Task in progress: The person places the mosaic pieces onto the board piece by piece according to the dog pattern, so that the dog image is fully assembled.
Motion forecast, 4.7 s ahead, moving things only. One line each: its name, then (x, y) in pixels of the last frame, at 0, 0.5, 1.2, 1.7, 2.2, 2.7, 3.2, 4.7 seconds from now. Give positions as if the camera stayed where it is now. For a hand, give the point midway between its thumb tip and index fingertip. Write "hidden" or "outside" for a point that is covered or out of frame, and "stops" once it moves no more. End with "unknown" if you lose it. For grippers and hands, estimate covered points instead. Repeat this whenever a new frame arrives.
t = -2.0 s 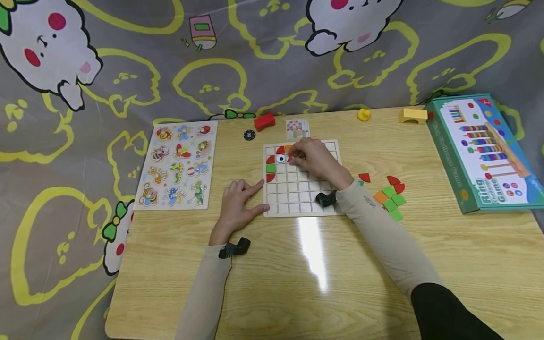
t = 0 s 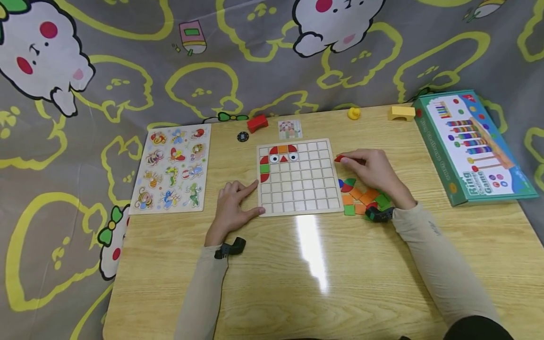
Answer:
red quarter-circle tile: (339, 158) (315, 160) (294, 166) stops
red quarter-circle tile: (384, 176) (384, 176) (384, 176) (384, 176) (383, 176) (383, 176) (375, 167) (295, 175)
right hand: (348, 160) (323, 159) (303, 168) (304, 167) (353, 163) (388, 177) (381, 167) (302, 174)

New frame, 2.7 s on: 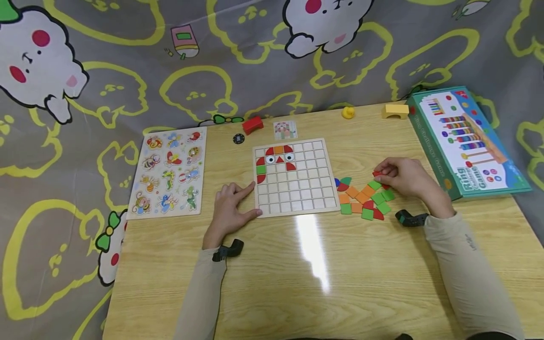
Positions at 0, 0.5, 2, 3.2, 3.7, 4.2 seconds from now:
red quarter-circle tile: (377, 174) (370, 165) (290, 175) stops
red quarter-circle tile: (386, 186) (386, 186) (386, 186) (385, 181) (381, 170) (332, 160)
right hand: (383, 175) (375, 165) (298, 174) (392, 181) (384, 169) (340, 161)

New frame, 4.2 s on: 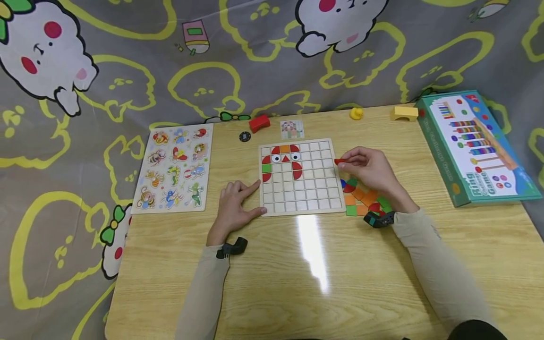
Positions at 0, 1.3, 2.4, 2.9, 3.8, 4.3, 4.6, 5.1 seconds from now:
red quarter-circle tile: (340, 161) (278, 166) stops
red quarter-circle tile: (348, 189) (348, 189) (348, 189) (348, 189) (348, 189) (348, 190) (348, 191) (344, 170)
right hand: (347, 163) (283, 169) (283, 168) (283, 167) (350, 178) (354, 187) (355, 190) (351, 170)

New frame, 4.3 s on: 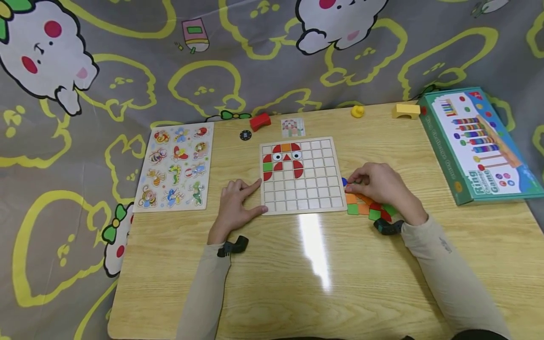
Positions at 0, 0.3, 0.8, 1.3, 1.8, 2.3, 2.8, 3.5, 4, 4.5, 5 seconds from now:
red quarter-circle tile: (348, 189) (349, 189) (345, 169) (297, 167) (278, 173) stops
orange square tile: (359, 193) (359, 193) (359, 193) (359, 193) (359, 193) (359, 193) (359, 193) (359, 193) (359, 193) (360, 191) (338, 168)
right hand: (355, 186) (356, 189) (352, 168) (306, 168) (285, 175) (286, 175) (287, 175) (354, 167) (368, 188) (367, 190) (344, 167)

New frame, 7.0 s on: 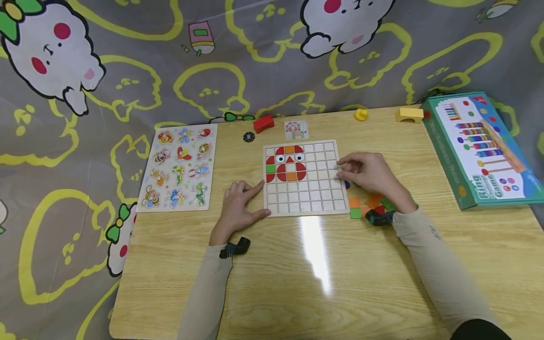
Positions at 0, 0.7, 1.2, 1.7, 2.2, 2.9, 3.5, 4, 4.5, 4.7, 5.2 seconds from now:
green square tile: hidden (384, 188) (366, 183) (361, 181) (366, 184) (375, 189) (377, 182) (349, 172) (299, 183) (293, 186) (292, 186)
right hand: (346, 170) (395, 187) (378, 182) (364, 181) (374, 183) (382, 190) (383, 181) (356, 172) (311, 184) (303, 188) (302, 187)

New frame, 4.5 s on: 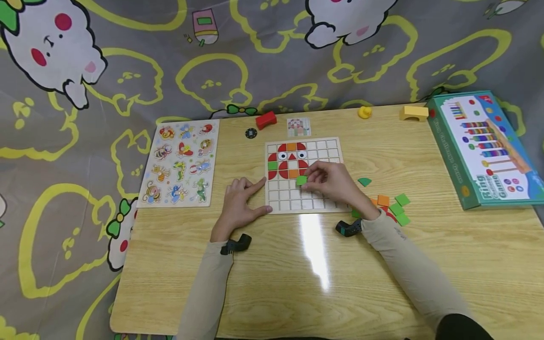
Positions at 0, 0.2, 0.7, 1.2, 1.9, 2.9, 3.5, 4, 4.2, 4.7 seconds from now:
green square tile: (357, 212) (357, 212) (357, 212) (357, 212) (357, 212) (357, 212) (357, 212) (359, 220) (359, 213) (324, 191)
right hand: (313, 182) (305, 186) (304, 185) (306, 184) (388, 196) (383, 187) (367, 214) (367, 220) (367, 212) (333, 190)

